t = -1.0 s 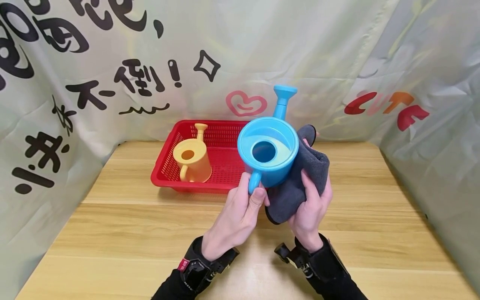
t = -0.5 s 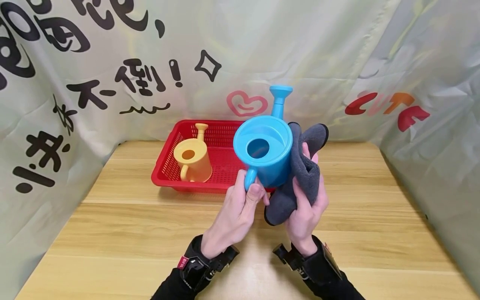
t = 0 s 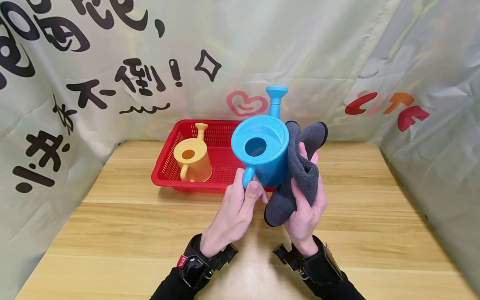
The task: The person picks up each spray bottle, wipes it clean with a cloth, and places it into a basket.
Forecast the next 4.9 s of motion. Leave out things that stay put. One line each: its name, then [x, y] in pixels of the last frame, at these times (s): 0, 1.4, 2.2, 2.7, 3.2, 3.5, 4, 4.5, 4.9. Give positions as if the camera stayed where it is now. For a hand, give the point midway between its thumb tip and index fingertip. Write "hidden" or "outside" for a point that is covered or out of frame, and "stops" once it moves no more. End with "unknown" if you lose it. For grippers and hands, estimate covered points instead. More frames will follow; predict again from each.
blue watering can: [262, 148] [235, 132] [212, 120] [206, 124] [204, 127] [225, 129] [230, 137] [228, 148] [228, 150]
dark grey cloth: [299, 172] [297, 172] [298, 172] [298, 172] [311, 171] [344, 170] [377, 166] [382, 166] [383, 166]
left hand: [265, 186] [223, 162] [213, 151] [205, 155] [201, 152] [208, 136] [215, 128] [226, 133] [231, 135]
right hand: [303, 165] [317, 158] [320, 155] [321, 154] [335, 154] [373, 155] [417, 161] [423, 162] [422, 160]

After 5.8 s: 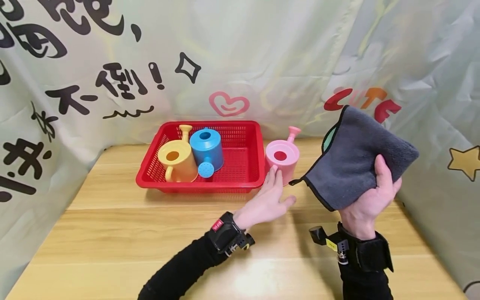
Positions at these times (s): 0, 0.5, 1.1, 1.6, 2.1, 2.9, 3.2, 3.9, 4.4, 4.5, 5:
pink watering can: [282, 159] [285, 160] [297, 160] [290, 146] [272, 159] [250, 154] [258, 165] [256, 159] [263, 165] [264, 165] [263, 160]
dark grey cloth: [356, 157] [361, 156] [365, 156] [367, 154] [303, 158] [277, 157] [288, 163] [283, 158] [300, 166] [300, 165] [297, 175]
left hand: [292, 182] [294, 181] [302, 176] [286, 172] [260, 184] [257, 191] [265, 198] [262, 200] [267, 206] [267, 207] [265, 211]
right hand: [391, 152] [397, 152] [401, 152] [394, 147] [304, 155] [275, 170] [291, 162] [280, 175] [302, 159] stops

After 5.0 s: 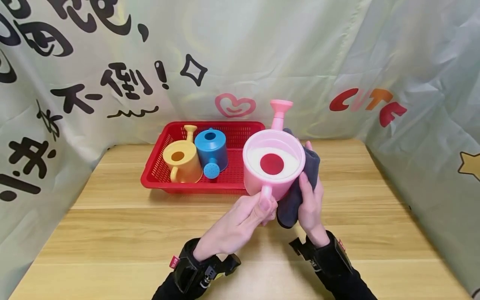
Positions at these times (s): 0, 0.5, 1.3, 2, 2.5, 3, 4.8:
pink watering can: [273, 163] [270, 161] [287, 178] [284, 179] [274, 170] [282, 175] [263, 196]
dark grey cloth: [305, 177] [307, 174] [328, 161] [325, 159] [314, 179] hidden hidden
left hand: [275, 214] [275, 215] [298, 227] [296, 226] [283, 218] [261, 226] [240, 163]
right hand: [309, 159] [313, 165] [335, 154] [325, 153] [314, 160] unknown

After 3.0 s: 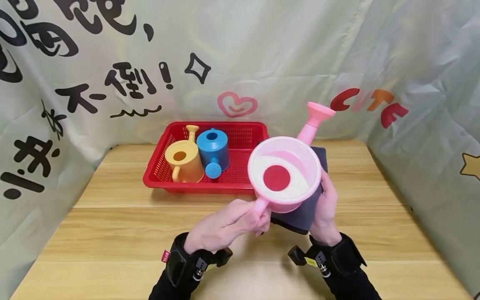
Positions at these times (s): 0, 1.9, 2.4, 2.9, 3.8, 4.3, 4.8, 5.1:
pink watering can: [284, 173] [265, 195] [273, 202] [267, 200] [269, 199] [254, 180] [261, 189] [263, 191]
dark grey cloth: hidden hidden [308, 166] [303, 165] [306, 166] [293, 207] [300, 206] [302, 208]
left hand: [263, 224] [243, 162] [251, 172] [250, 165] [250, 166] [233, 160] [239, 163] [246, 162]

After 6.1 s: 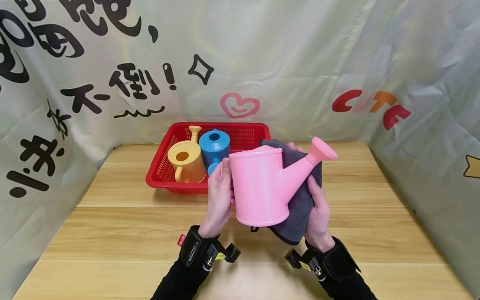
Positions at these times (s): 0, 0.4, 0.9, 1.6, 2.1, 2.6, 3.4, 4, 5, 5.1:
pink watering can: [259, 186] [263, 186] [264, 187] [258, 188] [262, 190] [264, 193] [258, 187] [263, 192] [276, 171] [281, 172]
dark grey cloth: [299, 204] [302, 204] [300, 207] [295, 208] [301, 209] [302, 209] [299, 204] [301, 210] [310, 190] [316, 187]
left hand: [238, 163] [243, 163] [248, 167] [237, 162] [243, 162] [246, 173] [236, 162] [248, 168] [250, 170] [256, 176]
right hand: [307, 163] [309, 161] [300, 166] [303, 164] [306, 163] [300, 164] [307, 162] [299, 165] [319, 160] [324, 161]

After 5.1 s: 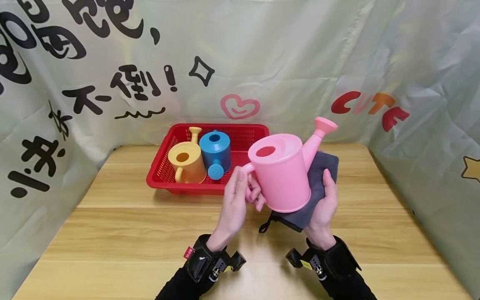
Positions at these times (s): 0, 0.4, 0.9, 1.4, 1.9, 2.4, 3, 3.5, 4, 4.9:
pink watering can: [281, 172] [285, 172] [275, 165] [275, 171] [262, 157] [267, 163] [270, 163] [273, 168] [262, 160] [261, 158]
dark grey cloth: [316, 187] [322, 175] [306, 172] [303, 171] [289, 167] [296, 171] [304, 168] [306, 168] [288, 162] [290, 167]
left hand: [256, 176] [270, 183] [276, 193] [280, 196] [269, 187] [274, 194] [272, 193] [279, 196] [271, 188] [277, 195]
right hand: [324, 162] [336, 160] [310, 166] [304, 167] [287, 180] [298, 167] [298, 164] [303, 164] [289, 173] [291, 174]

